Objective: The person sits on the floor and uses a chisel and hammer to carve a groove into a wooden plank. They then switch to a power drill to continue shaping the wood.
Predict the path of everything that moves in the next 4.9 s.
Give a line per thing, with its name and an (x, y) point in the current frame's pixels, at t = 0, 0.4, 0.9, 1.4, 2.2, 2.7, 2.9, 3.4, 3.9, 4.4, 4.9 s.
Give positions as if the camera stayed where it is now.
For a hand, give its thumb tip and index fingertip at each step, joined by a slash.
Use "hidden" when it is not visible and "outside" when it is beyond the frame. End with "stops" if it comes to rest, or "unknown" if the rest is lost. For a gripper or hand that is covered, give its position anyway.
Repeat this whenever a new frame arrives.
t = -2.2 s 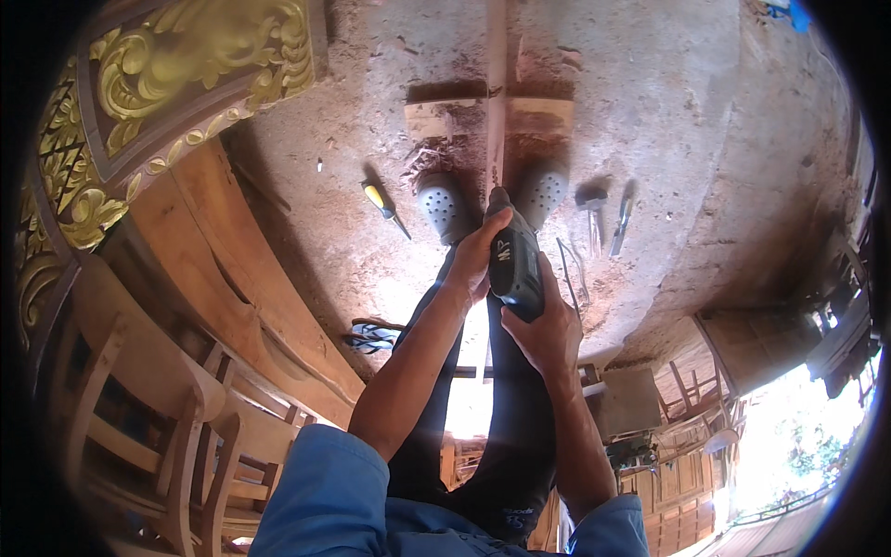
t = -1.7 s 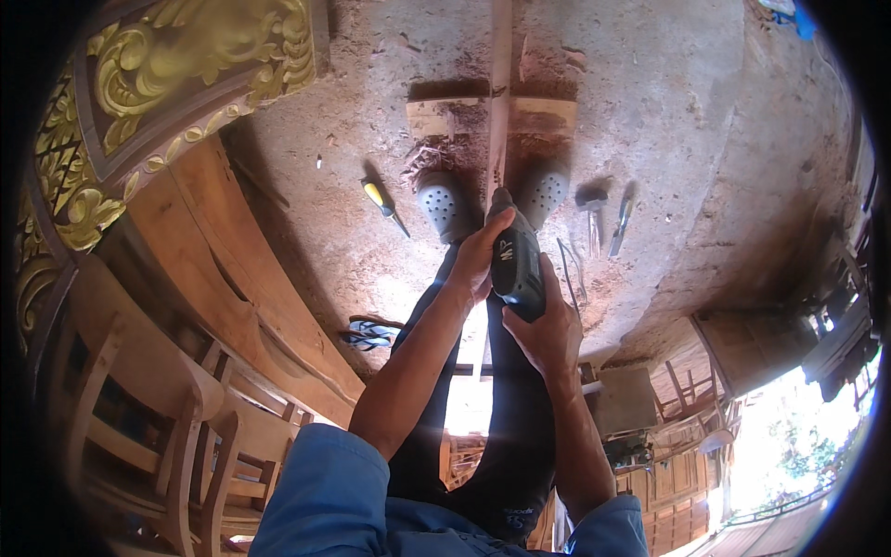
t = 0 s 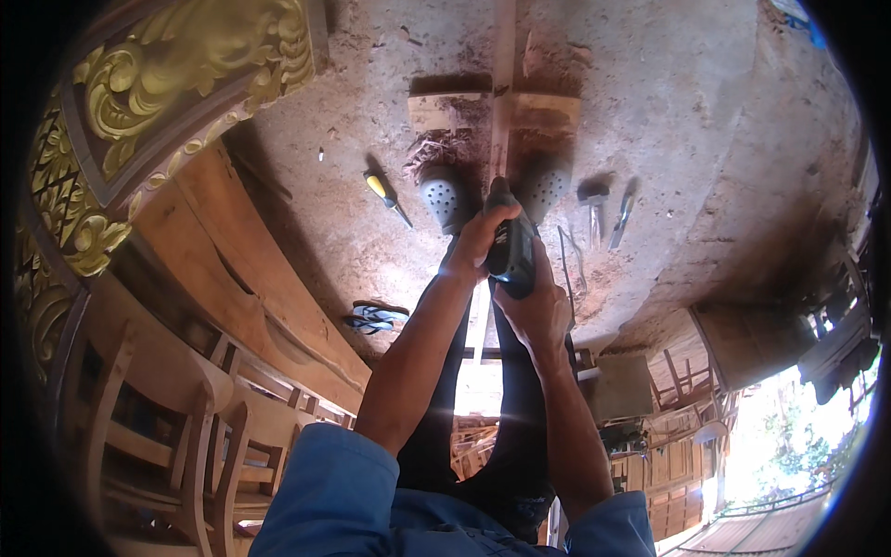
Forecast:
dark corded power drill: (510, 244) (511, 235) (514, 237) (512, 233) (513, 225) (512, 218) (515, 216) (520, 257) (518, 252) stops
left hand: (513, 205)/(520, 211) (516, 197)/(520, 205) (516, 198)/(521, 204) (517, 198)/(519, 204) (513, 192)/(519, 197) (512, 184)/(517, 187) (513, 181)/(518, 182) (523, 218)/(524, 215) (522, 215)/(521, 209) (523, 212)/(521, 208) (516, 207)/(519, 206)
right hand: (505, 287)/(540, 236) (508, 279)/(541, 226) (507, 281)/(541, 230) (507, 275)/(538, 219) (511, 265)/(538, 208) (516, 260)/(537, 201) (518, 259)/(538, 199) (515, 301)/(548, 241) (512, 299)/(545, 239) stops

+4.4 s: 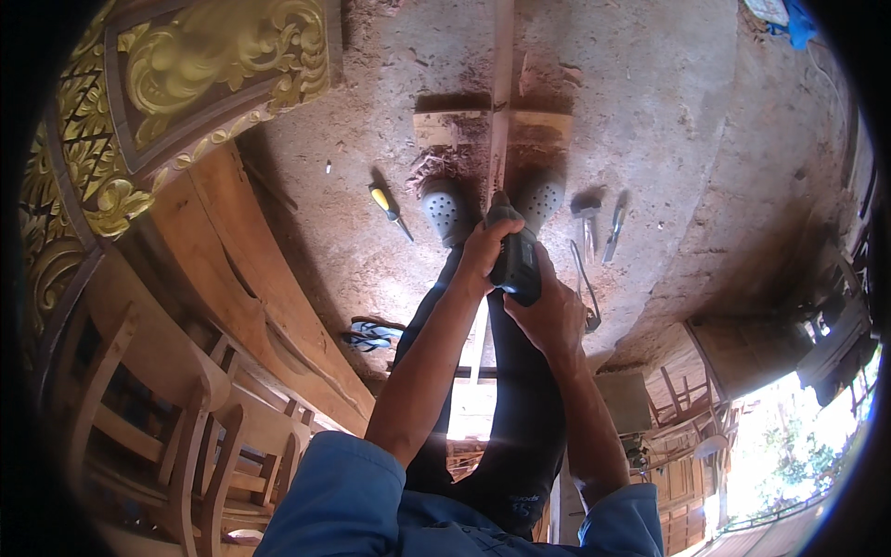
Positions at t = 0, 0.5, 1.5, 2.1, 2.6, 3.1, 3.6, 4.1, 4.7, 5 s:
dark corded power drill: (515, 258) (512, 253) (511, 240) (510, 235) (513, 237) (512, 235) (509, 229) (509, 226) (511, 222) (512, 234)
left hand: (519, 220)/(518, 218) (513, 217)/(516, 216) (511, 207)/(514, 208) (509, 201)/(513, 203) (512, 201)/(515, 202) (512, 202)/(515, 204) (505, 195)/(513, 196) (504, 191)/(514, 195) (503, 186)/(512, 190) (509, 196)/(514, 199)
right hand: (510, 298)/(541, 243) (507, 296)/(538, 239) (504, 283)/(534, 225) (510, 272)/(535, 221) (510, 275)/(537, 223) (509, 279)/(535, 223) (513, 267)/(532, 213) (514, 267)/(532, 211) (514, 260)/(532, 205) (512, 274)/(538, 220)

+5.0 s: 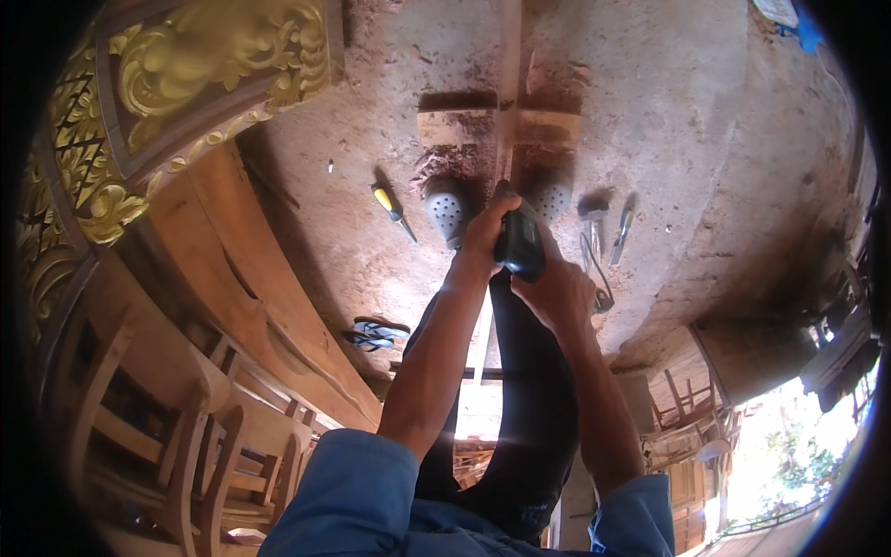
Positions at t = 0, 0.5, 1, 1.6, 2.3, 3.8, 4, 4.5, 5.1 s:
dark corded power drill: (518, 238) (523, 262) (522, 258) (519, 254) (517, 246) (517, 219) (542, 270) (615, 303) (528, 267)
left hand: (515, 198)/(520, 201) (524, 217)/(525, 219) (521, 215)/(522, 216) (515, 211)/(521, 215) (511, 204)/(517, 209) (509, 181)/(519, 187) (515, 216)/(531, 229) (469, 87)/(466, 93) (512, 216)/(530, 230)
right hand: (517, 280)/(544, 224) (517, 306)/(551, 246) (516, 303)/(548, 243) (515, 299)/(547, 239) (515, 290)/(544, 229) (521, 263)/(542, 202) (543, 324)/(574, 254) (598, 357)/(630, 316) (521, 316)/(561, 261)

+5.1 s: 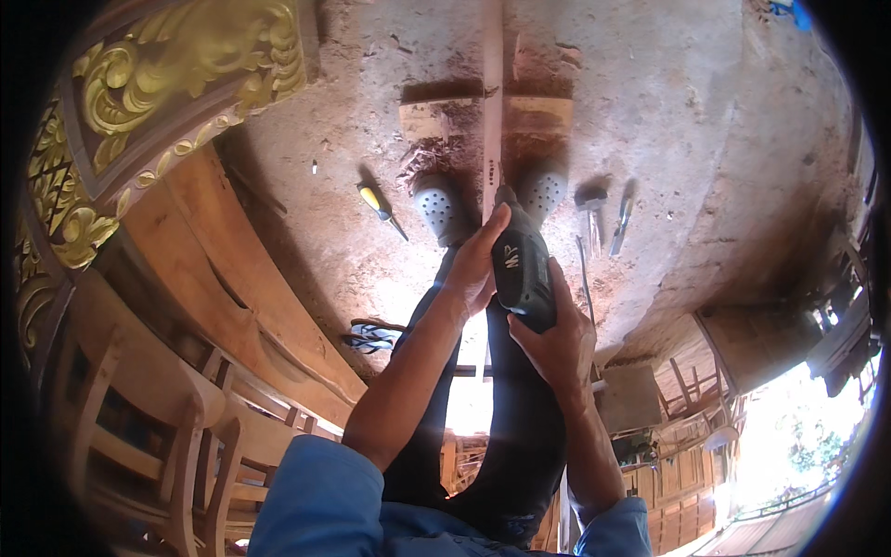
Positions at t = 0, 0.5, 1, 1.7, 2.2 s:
dark corded power drill: (522, 265) (514, 257) (515, 256) (515, 252) (508, 251)
right hand: (516, 318)/(558, 256) (508, 310)/(547, 247) (507, 310)/(548, 249) (503, 304)/(547, 246) (499, 298)/(540, 242)

